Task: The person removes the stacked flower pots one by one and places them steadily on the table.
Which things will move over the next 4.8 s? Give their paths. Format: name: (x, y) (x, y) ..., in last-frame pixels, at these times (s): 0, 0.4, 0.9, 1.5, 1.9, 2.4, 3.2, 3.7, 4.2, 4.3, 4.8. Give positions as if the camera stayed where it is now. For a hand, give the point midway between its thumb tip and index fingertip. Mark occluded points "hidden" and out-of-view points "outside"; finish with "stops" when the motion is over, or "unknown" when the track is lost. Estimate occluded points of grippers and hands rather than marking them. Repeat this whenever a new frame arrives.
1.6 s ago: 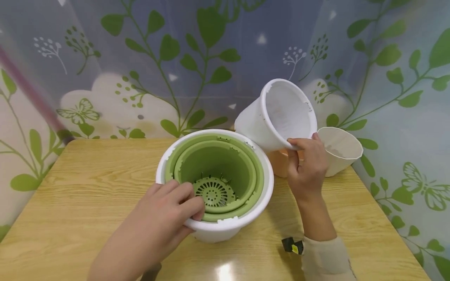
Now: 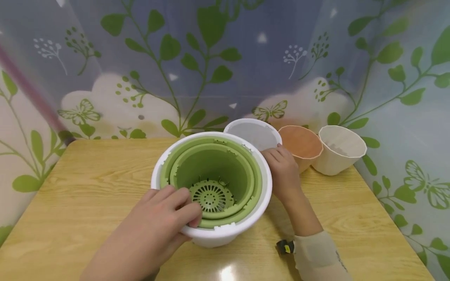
small green flower pot: (212, 180) (212, 180) (212, 180) (212, 180) (212, 181) (213, 181) (218, 177) (223, 177) stops
right hand: (259, 156) (256, 158) (265, 150) (231, 202) (231, 204) (233, 205) (237, 204) (238, 209) (242, 202) (245, 198) (256, 189)

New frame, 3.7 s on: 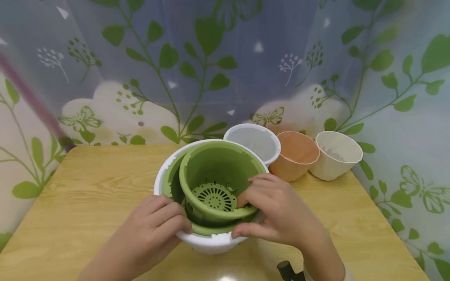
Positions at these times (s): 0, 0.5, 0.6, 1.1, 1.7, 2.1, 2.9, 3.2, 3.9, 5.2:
small green flower pot: (221, 182) (223, 180) (223, 182) (222, 180) (234, 160) (238, 141) (280, 118) (294, 119) (330, 147) (321, 187)
right hand: (235, 214) (239, 206) (242, 203) (253, 194) (266, 180) (276, 175) (305, 159) (310, 156) (327, 156) (318, 175)

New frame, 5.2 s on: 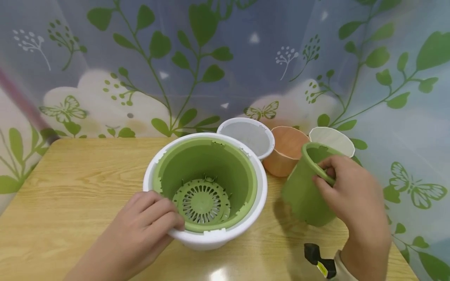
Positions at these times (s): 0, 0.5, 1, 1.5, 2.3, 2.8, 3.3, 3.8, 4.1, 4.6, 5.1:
right hand: (312, 172) (311, 172) (307, 174) (302, 174) (298, 180) (284, 161) (234, 197) (221, 215) (220, 219) (223, 224) (225, 227)

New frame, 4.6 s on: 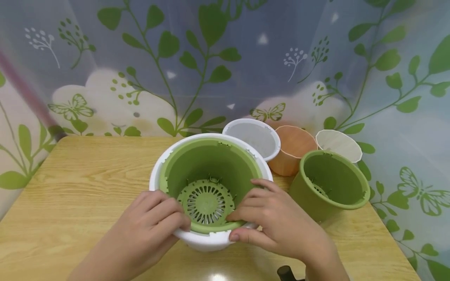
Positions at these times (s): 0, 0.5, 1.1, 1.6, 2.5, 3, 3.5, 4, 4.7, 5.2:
large green flower pot: (211, 185) (211, 186) (213, 186) (218, 186) (220, 182) (218, 183) (218, 180) (229, 160) (262, 136) (299, 120)
left hand: (189, 222) (191, 229) (191, 234) stops
right hand: (229, 226) (232, 229) (230, 229) (229, 231) (230, 220) (235, 207) (241, 198) (262, 194) (319, 182) (338, 177)

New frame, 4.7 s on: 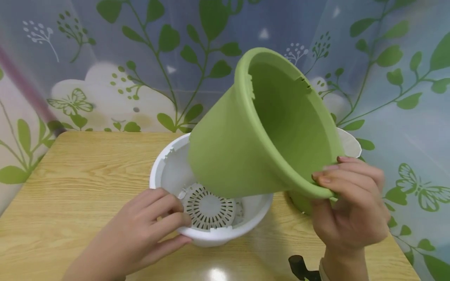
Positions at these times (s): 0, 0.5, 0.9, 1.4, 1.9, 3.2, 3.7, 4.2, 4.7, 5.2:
large green flower pot: (264, 131) (301, 115) (320, 114) (325, 130) (307, 144) (283, 166) (265, 180) (256, 186) (257, 190) (254, 194)
large white flower pot: (210, 190) (212, 187) (202, 186) (195, 186) (182, 182) (164, 172) (157, 166) (156, 165) stops
left hand: (193, 227) (193, 227) (192, 229) (187, 229) (180, 224) (162, 210) (157, 201) (156, 197) stops
right hand: (320, 177) (338, 173) (343, 166) (337, 157) (317, 160) (297, 186) (271, 197) (257, 207) (268, 219) (265, 215)

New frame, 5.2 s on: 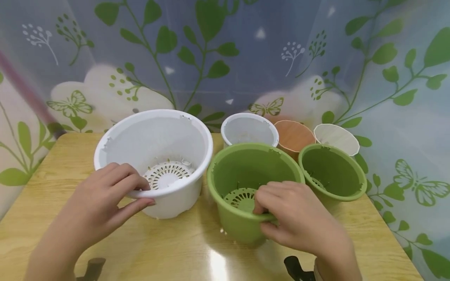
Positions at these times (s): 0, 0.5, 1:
large green flower pot: (253, 192) (250, 181) (252, 177)
right hand: (264, 212) (259, 202) (259, 201)

